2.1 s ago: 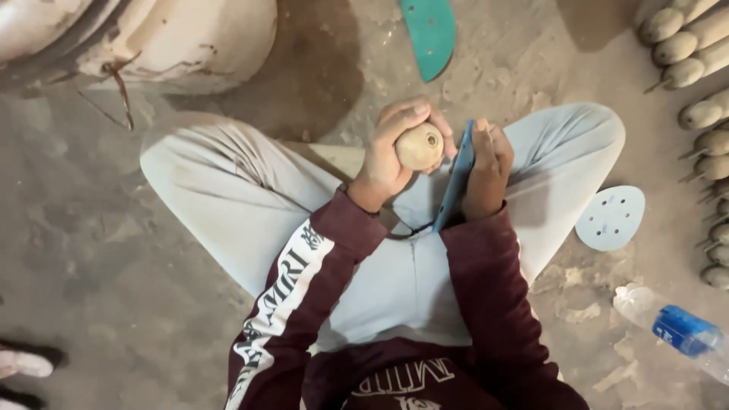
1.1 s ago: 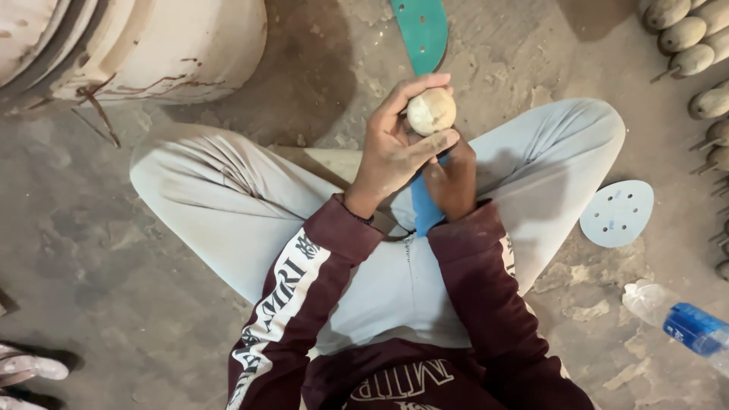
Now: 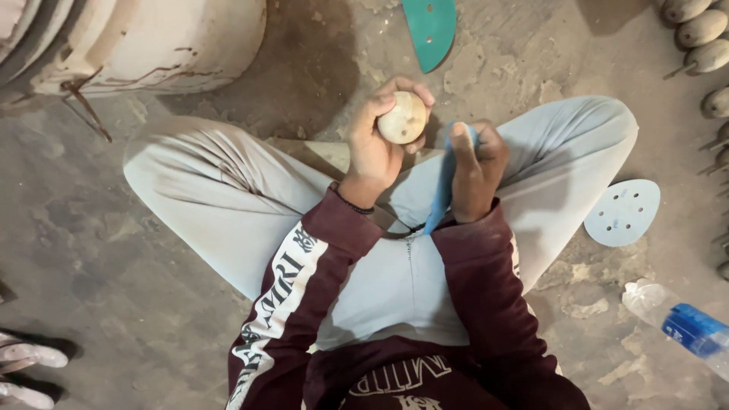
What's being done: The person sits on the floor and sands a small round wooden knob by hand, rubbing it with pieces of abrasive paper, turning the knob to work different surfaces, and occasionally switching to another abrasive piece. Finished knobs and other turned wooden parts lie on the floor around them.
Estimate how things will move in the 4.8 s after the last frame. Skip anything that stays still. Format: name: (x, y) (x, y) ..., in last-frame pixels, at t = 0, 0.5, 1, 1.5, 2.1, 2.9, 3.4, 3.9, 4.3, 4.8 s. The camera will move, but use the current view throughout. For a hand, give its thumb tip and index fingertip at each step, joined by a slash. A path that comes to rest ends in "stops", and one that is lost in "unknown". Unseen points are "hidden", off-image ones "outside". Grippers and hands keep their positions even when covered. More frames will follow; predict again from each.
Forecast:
round wooden knob: (402, 117) (414, 120) (426, 142) (430, 145) (415, 133) (390, 115) (403, 124) (398, 117) stops
folded blue sanding disc: (445, 182) (427, 134) (442, 129) (446, 125) (424, 131) (453, 195) (410, 207) (397, 210) (423, 188) (397, 173)
left hand: (387, 93)/(417, 98) (414, 89)/(417, 109) (425, 100)/(426, 118) (420, 100)/(422, 117) (424, 98)/(420, 119) (378, 79)/(410, 95) (396, 90)/(418, 105) (391, 82)/(408, 98) (397, 86)/(412, 99) (393, 90)/(404, 100)
right hand: (456, 130)/(457, 148) (445, 68)/(455, 99) (456, 74)/(460, 78) (465, 56)/(463, 82) (461, 48)/(455, 68) (467, 143)/(473, 131) (430, 172)/(443, 158) (427, 203)/(432, 156) (427, 187)/(445, 130) (396, 168)/(420, 119)

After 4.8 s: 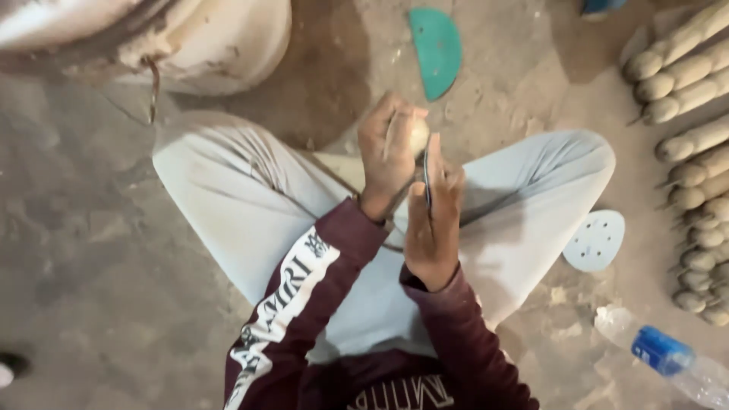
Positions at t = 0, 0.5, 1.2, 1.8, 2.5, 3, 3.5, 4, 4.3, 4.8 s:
round wooden knob: (416, 134) (419, 127) (399, 137) (421, 148) (453, 147) (418, 139) (372, 111) (391, 111) (393, 106) (423, 137)
folded blue sanding disc: (427, 182) (430, 152) (495, 156) (465, 164) (474, 183) (470, 164) (424, 125) stops
folded green sanding disc: (436, 51) (436, 51) (436, 51) (436, 51) (436, 51) (436, 51) (436, 51) (441, 47) (459, 91) (480, 195)
left hand: (414, 111)/(421, 122) (412, 111)/(423, 120) (388, 104)/(411, 118) (414, 120)/(446, 129) (472, 171)/(465, 124) (438, 128)/(439, 126) (360, 86)/(367, 77) (382, 84)/(392, 81) (383, 91)/(395, 80) (439, 133)/(422, 118)
right hand: (417, 180)/(440, 138) (426, 174)/(441, 130) (482, 168)/(499, 135) (448, 169)/(472, 136) (452, 174)/(477, 139) (448, 168)/(473, 135) (434, 90)/(458, 63) (445, 71)/(459, 67) (453, 102)/(474, 84) (440, 164)/(457, 141)

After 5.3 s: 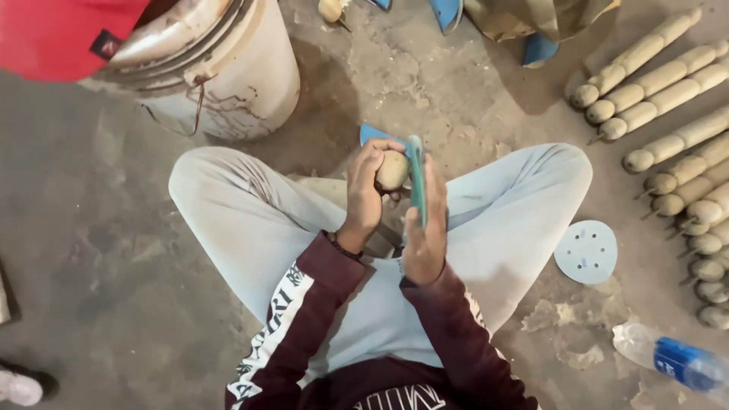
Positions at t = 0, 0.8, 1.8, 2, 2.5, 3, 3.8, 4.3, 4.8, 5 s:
round wooden knob: (391, 170) (373, 151) (384, 168) (372, 152) (361, 139) (377, 145) (380, 154) (386, 159) (396, 164) (399, 164)
folded green sanding disc: (417, 180) (269, 92) (314, 111) (299, 117) (341, 136) (279, 84) (379, 113) (404, 168) (392, 184) (395, 186)
left hand: (373, 148)/(394, 153) (359, 133)/(367, 131) (376, 149)/(378, 146) (374, 142)/(377, 142) (345, 125)/(363, 128) (365, 132)/(381, 139) (368, 139)/(381, 144) (411, 166)/(404, 144) (398, 158)/(410, 151) (408, 163)/(412, 150)
right hand: (415, 207)/(431, 164) (369, 161)/(381, 122) (385, 156)/(386, 133) (382, 150)/(388, 121) (421, 183)/(422, 164) (364, 181)/(382, 137) (433, 161)/(426, 169) (433, 189)/(423, 187) (414, 187)/(405, 179) (410, 188)/(402, 180)

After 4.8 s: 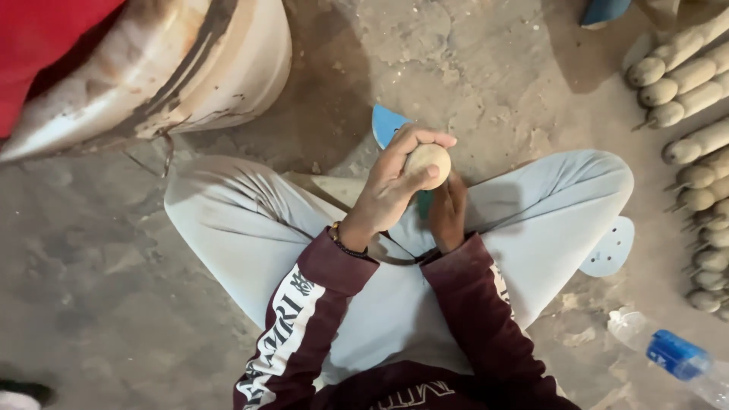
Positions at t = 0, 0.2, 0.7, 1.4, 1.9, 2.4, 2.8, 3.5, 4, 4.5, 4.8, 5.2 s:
round wooden knob: (428, 166) (433, 165) (435, 166) (433, 163) (429, 158) (430, 157) (420, 150) (413, 142) (396, 132) (403, 140) (401, 138) (396, 143)
folded green sanding disc: (425, 202) (422, 204) (414, 207) (415, 208) (412, 204) (417, 205) (461, 150) (422, 164) (442, 139) (443, 144) (441, 145) (432, 147)
left hand: (434, 162)/(447, 146) (446, 169)/(449, 145) (451, 178)/(454, 147) (454, 184)/(453, 137) (445, 171)/(447, 128) (448, 173)/(447, 127) (425, 141)/(431, 124) (407, 129)/(410, 125) (387, 122)/(393, 109) (428, 159)/(417, 113) (419, 145)/(413, 114) (395, 137)/(391, 118)
right hand: (440, 172)/(428, 158) (435, 172)/(424, 159) (422, 176)/(418, 158) (429, 181)/(417, 156) (426, 175)/(416, 153) (431, 172)/(425, 141) (453, 185)/(472, 141) (402, 200)/(432, 153) (431, 176)/(436, 150) (443, 169)/(452, 130) (442, 168)/(449, 130) (434, 169)/(442, 132)

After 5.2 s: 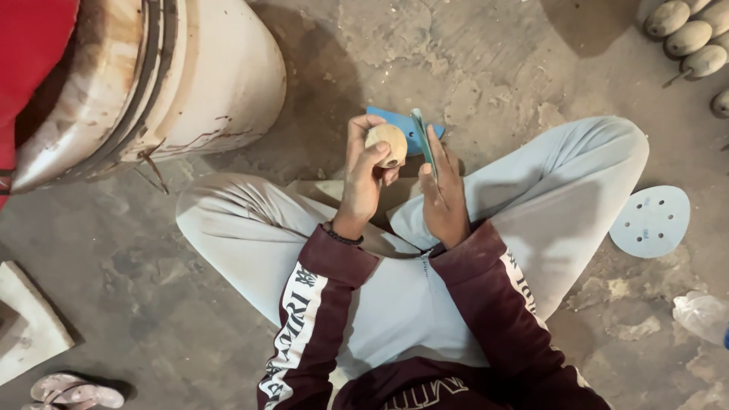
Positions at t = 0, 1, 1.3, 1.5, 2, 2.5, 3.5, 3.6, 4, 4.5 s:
round wooden knob: (386, 146) (390, 146) (392, 151) (399, 161) (401, 166) (398, 157) (389, 143) (382, 142) (378, 127) (379, 143)
folded green sanding disc: (425, 146) (411, 162) (402, 163) (412, 132) (410, 128) (417, 114) (434, 124) (463, 104) (437, 144) (428, 155)
left hand: (382, 141)/(381, 124) (394, 132)/(396, 134) (381, 126)/(393, 146) (390, 136)/(396, 147) (401, 140)/(397, 145) (388, 134)/(397, 137) (371, 124)/(385, 124) (362, 122)/(379, 122) (384, 129)/(390, 113) (402, 138)/(397, 129)
right hand: (426, 166)/(435, 130) (400, 198)/(418, 145) (390, 197)/(411, 147) (404, 171)/(417, 124) (416, 160)/(408, 144) (417, 163)/(415, 150) (426, 155)/(431, 135) (449, 138)/(445, 128) (433, 167)/(442, 134) (422, 174)/(429, 135)

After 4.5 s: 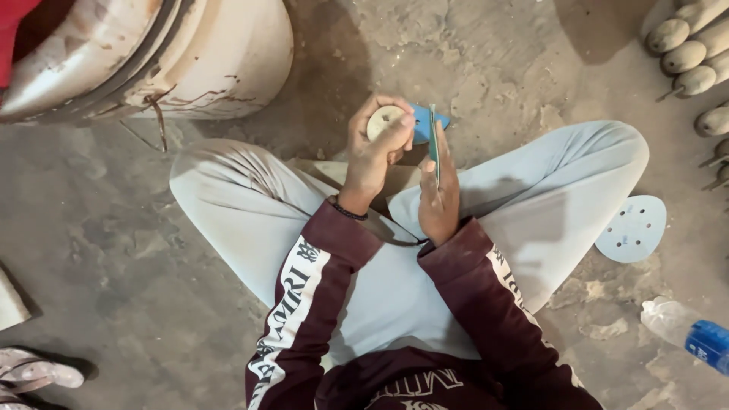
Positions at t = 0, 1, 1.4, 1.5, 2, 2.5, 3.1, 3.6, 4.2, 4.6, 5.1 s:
round wooden knob: (387, 125) (395, 142) (396, 152) (409, 151) (413, 153) (408, 158) (434, 136) (426, 145) (410, 137) (418, 136) (408, 151)
folded green sanding disc: (435, 143) (412, 133) (420, 134) (427, 119) (431, 109) (416, 111) (453, 116) (486, 136) (463, 125) (436, 133) (422, 127)
left hand: (413, 123)/(407, 113) (395, 122)/(392, 126) (411, 136)/(402, 138) (412, 132)/(402, 137) (416, 121)/(410, 126) (410, 130)/(394, 139) (438, 131)/(435, 128) (450, 159)/(428, 127) (398, 110)/(419, 109) (417, 118)/(428, 122) (402, 130)/(397, 145)
right hand: (429, 162)/(436, 123) (405, 175)/(420, 126) (434, 152)/(417, 146) (435, 155)/(418, 151) (440, 143)/(412, 152) (436, 140)/(414, 146) (469, 143)/(440, 143) (501, 141)/(467, 150) (466, 139)/(462, 118) (425, 157)/(447, 114) (404, 153)/(430, 108)

